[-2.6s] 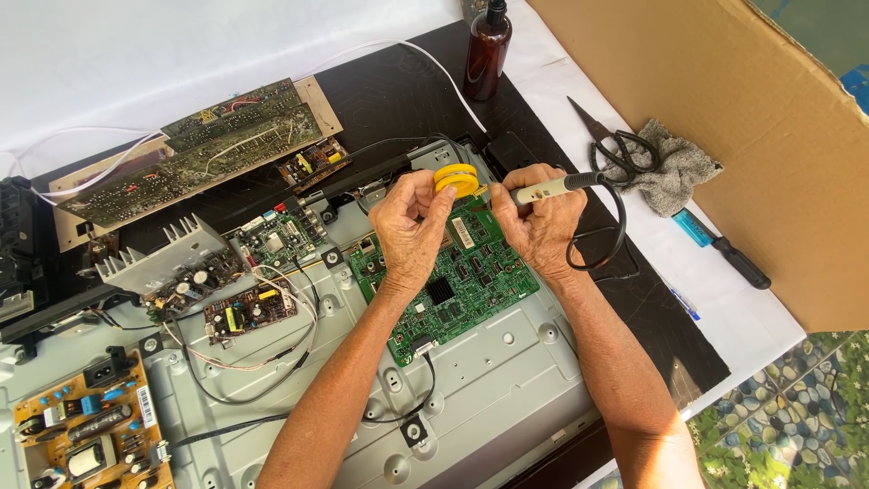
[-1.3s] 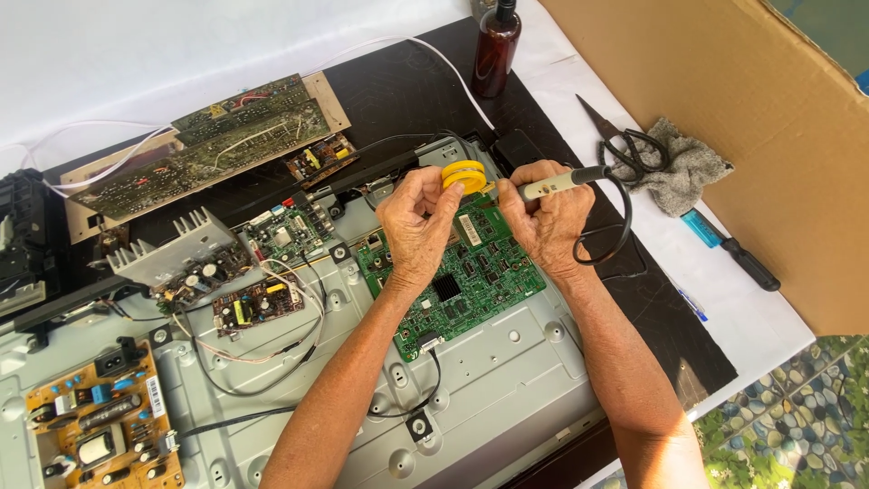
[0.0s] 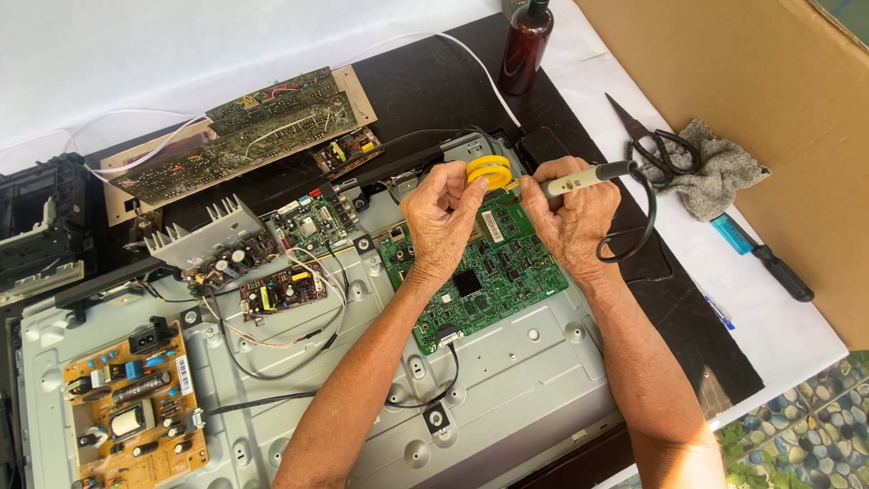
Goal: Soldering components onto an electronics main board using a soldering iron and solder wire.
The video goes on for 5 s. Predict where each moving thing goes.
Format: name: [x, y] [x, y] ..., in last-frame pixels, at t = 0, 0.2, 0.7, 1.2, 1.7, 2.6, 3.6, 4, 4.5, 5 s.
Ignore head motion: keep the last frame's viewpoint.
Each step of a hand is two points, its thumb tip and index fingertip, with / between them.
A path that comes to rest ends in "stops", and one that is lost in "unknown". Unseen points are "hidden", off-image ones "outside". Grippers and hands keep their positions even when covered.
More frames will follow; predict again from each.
white-handled soldering iron: [562, 183] [563, 184] [559, 186] [561, 186] [562, 186] [586, 198] [572, 196] stops
right hand: [520, 176]/[538, 184] [520, 177]/[539, 185] [517, 178]/[537, 189] [518, 178]/[537, 186] [518, 179]/[538, 187] [540, 177]/[553, 189] [536, 184]/[549, 199] stops

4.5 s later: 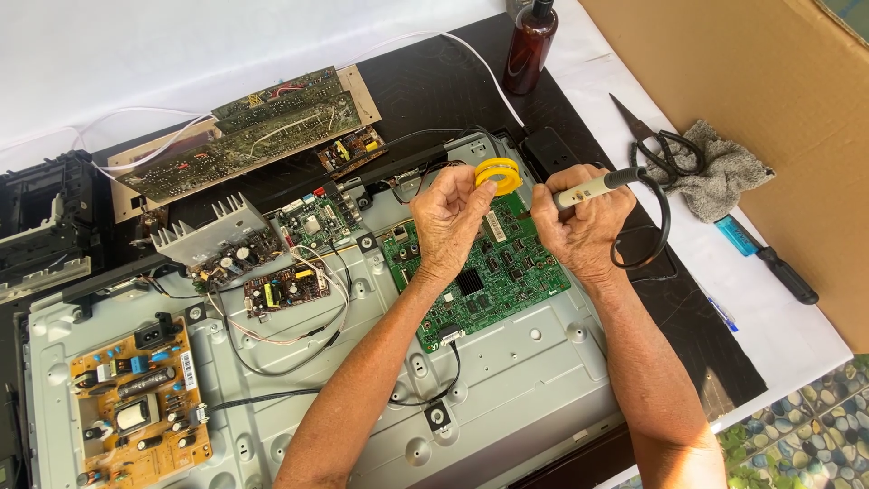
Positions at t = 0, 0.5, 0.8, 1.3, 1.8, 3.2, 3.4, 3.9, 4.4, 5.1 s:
left hand: [493, 176]/[486, 171] [491, 177]/[485, 174] [492, 176]/[485, 173] [490, 176]/[484, 174] [489, 176]/[482, 174] [499, 180]/[491, 177] [496, 178]/[489, 172] [494, 178]/[486, 173] [497, 179]/[490, 173] [506, 190]/[499, 184]

